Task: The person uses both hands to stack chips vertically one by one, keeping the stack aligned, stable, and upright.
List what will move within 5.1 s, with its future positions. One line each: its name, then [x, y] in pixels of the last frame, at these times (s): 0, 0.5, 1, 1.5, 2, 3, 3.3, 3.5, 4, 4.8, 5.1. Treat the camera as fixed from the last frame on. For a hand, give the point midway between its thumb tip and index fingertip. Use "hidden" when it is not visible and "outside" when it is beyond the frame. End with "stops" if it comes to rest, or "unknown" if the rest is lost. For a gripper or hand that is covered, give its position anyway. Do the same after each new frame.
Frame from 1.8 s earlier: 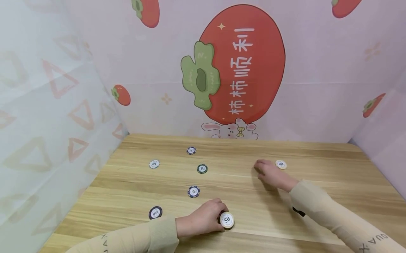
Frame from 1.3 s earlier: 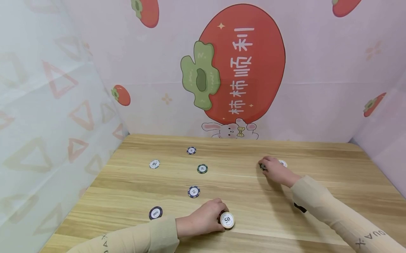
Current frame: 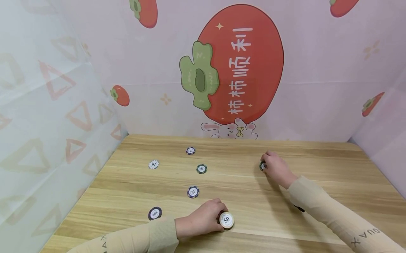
green 20 poker chip: [264, 166] [263, 168] [261, 172] [256, 182] [251, 191] [243, 203] [241, 206] [239, 208] [236, 211] [229, 218] [228, 219]
right hand: [261, 166] [260, 167] [256, 172] [251, 182] [246, 192] [238, 199] [236, 202] [235, 204] [233, 207] [229, 215] [228, 216]

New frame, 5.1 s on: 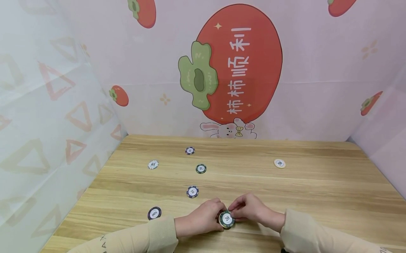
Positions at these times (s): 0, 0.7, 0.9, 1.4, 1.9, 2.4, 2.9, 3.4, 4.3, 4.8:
right hand: [227, 216] [226, 211] [228, 206] [237, 197] [250, 182] [261, 171] [268, 166] [273, 163] [276, 163] [274, 168]

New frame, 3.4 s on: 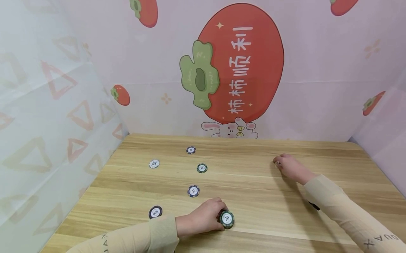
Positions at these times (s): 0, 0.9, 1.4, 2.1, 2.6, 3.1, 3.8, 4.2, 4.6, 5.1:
cream 50 poker chip: hidden [281, 164] [279, 168] [274, 175] [269, 182] [263, 187] [254, 196] [250, 200] [245, 204] [239, 211]
right hand: [274, 163] [277, 163] [275, 167] [270, 173] [266, 178] [260, 185] [253, 194] [249, 198] [244, 203] [238, 210]

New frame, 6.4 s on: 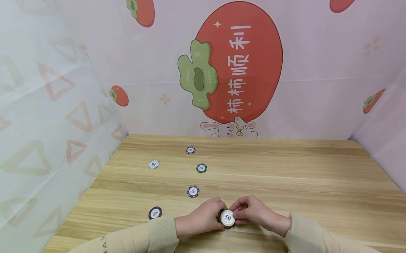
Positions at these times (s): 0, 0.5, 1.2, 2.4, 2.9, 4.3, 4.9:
left hand: [223, 225] [223, 225] [216, 223] [176, 204] [161, 206] [151, 217] [152, 215]
right hand: [229, 216] [228, 216] [227, 223] [224, 226] stops

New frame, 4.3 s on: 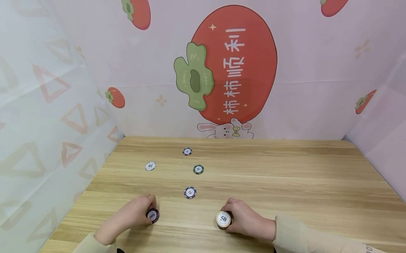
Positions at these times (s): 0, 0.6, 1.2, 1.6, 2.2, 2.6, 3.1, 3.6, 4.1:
purple 500 poker chip: [152, 215] [152, 216] [160, 216] [171, 215] [187, 218] [194, 218] [201, 216] [211, 212] [216, 217]
left hand: [148, 218] [149, 217] [159, 217] [169, 216] [184, 218] [192, 218] [198, 214] [206, 210] [210, 213]

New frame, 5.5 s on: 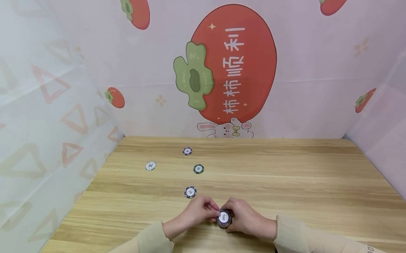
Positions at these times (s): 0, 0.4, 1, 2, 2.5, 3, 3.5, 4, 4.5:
blue 10 poker chip: [190, 192] [190, 192] [190, 192] [191, 192] [190, 195] [193, 200] [200, 207] [208, 211] [215, 213]
left hand: [216, 214] [207, 200] [195, 194] [190, 194] [189, 194] [190, 198] [199, 206] [206, 209] [211, 209]

